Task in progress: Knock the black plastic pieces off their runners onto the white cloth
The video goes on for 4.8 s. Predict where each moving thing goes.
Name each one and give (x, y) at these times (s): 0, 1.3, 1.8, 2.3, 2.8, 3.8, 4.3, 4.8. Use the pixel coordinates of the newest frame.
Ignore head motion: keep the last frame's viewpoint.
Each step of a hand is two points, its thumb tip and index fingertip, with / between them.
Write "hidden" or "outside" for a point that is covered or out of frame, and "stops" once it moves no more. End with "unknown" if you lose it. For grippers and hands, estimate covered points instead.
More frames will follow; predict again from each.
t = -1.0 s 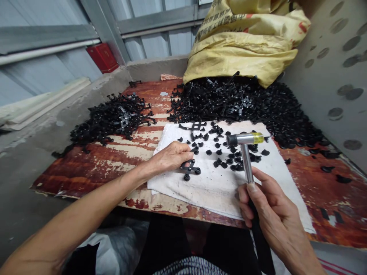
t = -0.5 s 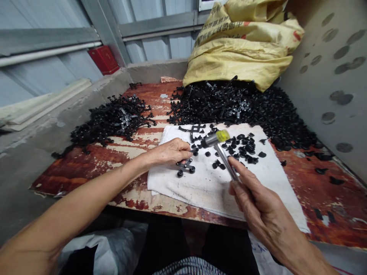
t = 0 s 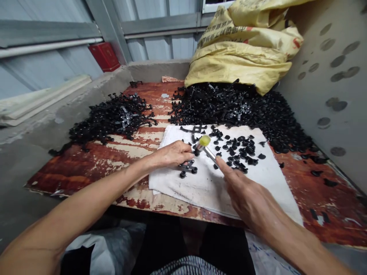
mallet with yellow and black tips: (224, 170) (243, 185) (265, 190) (267, 189) (266, 189) (253, 182) (243, 173) (267, 182)
black branched plastic runner: (187, 166) (209, 178) (204, 165) (201, 162) (201, 162) (201, 160) (200, 161) (124, 104)
left hand: (192, 157)/(185, 162) (214, 169)/(205, 180) (205, 161)/(202, 165) (204, 159)/(200, 164) (203, 159)/(198, 164) (204, 159)/(197, 163) (204, 160)/(197, 165) (146, 109)/(145, 111)
right hand: (235, 184)/(221, 153) (228, 179)/(228, 182) (256, 178)/(251, 181) (256, 177)/(253, 180) (255, 178)/(252, 179) (250, 183)/(240, 160) (246, 182)/(232, 156) (264, 176)/(255, 171)

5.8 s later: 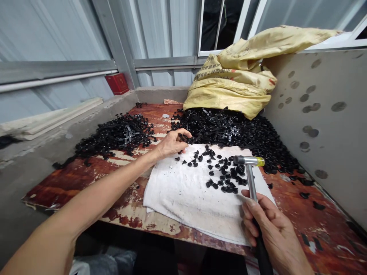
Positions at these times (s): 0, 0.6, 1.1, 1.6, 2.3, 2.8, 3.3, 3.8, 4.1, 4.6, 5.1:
black branched plastic runner: (183, 139) (176, 187) stops
left hand: (186, 146)/(191, 140) (177, 171)/(175, 172) (189, 161)/(189, 165) (184, 160)/(187, 163) (180, 155)/(178, 157) (178, 156)/(180, 160) (194, 164)/(193, 169) (191, 160)/(196, 163) (192, 156)/(194, 161) (191, 155)/(191, 162) (193, 153)/(194, 157)

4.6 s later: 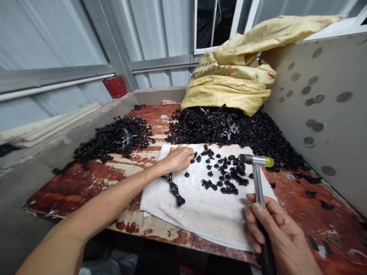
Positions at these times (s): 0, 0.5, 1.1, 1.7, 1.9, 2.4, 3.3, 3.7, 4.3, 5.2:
mallet with yellow and black tips: (260, 202) (260, 202) (261, 201) (262, 203) (262, 204) (262, 205) (263, 205) (263, 207) (264, 210) (263, 206)
left hand: (189, 156)/(189, 162) (190, 154)/(192, 157) (193, 153)/(195, 154) (192, 151)/(191, 157) (193, 154)/(193, 161) (198, 164)/(201, 168) (198, 160)/(201, 165) (206, 164)/(209, 167) (207, 168)/(208, 172) (166, 181)/(165, 183)

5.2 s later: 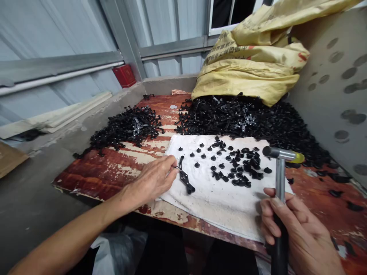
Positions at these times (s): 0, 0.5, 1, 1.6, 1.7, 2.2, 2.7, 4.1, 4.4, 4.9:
mallet with yellow and black tips: (280, 200) (280, 200) (281, 203) (236, 217) (233, 216) (216, 203) (257, 207) (260, 205) (258, 205) (226, 182)
black branched plastic runner: (183, 175) (182, 183) (190, 164) (210, 217) (208, 219) (196, 212) (181, 177) (185, 174) stops
left hand: (177, 169)/(176, 171) (182, 177)/(184, 181) (187, 162)/(187, 169) (203, 210)/(209, 219) (202, 211)/(208, 217) (199, 208)/(201, 221) (192, 167)/(184, 173) (193, 165)/(189, 172) (192, 164)/(188, 171) (192, 166)/(184, 170)
right hand: (267, 197)/(264, 191) (264, 197)/(263, 190) (267, 196)/(265, 192) (219, 210)/(221, 215) (214, 208)/(216, 209) (199, 196)/(202, 196) (238, 195)/(240, 194) (244, 196)/(243, 196) (244, 196)/(241, 195) (230, 195)/(215, 165)

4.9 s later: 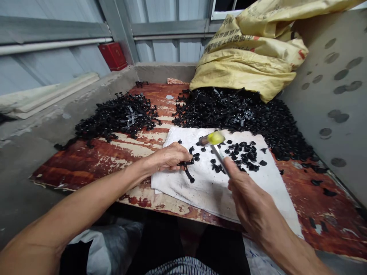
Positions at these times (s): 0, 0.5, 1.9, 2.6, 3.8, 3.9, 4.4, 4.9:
mallet with yellow and black tips: (231, 174) (240, 177) (231, 180) (237, 182) (239, 183) (238, 183) (240, 184) (229, 179)
black branched plastic runner: (185, 167) (185, 168) (186, 150) stops
left hand: (192, 159)/(186, 163) (192, 160)/(185, 164) (186, 147)/(183, 148) (185, 146)/(183, 146) stops
right hand: (233, 187)/(220, 158) (232, 187)/(221, 159) (222, 173)/(219, 176) (229, 177)/(224, 177) (229, 177)/(224, 177) (231, 177)/(224, 177) (231, 178)/(225, 177) (226, 178)/(214, 168)

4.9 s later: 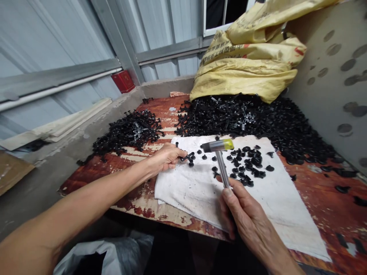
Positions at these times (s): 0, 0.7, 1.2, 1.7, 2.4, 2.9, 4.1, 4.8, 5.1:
mallet with yellow and black tips: (227, 188) (213, 168) (220, 164) (224, 171) (229, 181) stops
black branched plastic runner: (186, 157) (185, 157) (186, 160) (176, 161) (176, 160) (175, 161) (174, 160) stops
left hand: (186, 154)/(184, 154) (189, 155)/(184, 155) (187, 156)/(183, 157) (177, 151)/(176, 156) (178, 151)/(176, 158) (178, 151)/(176, 158) (177, 151)/(174, 158) (176, 150)/(172, 157) (175, 150)/(171, 156)
right hand: (223, 186)/(213, 177) (223, 178)/(205, 154) (222, 177)/(208, 151) unknown

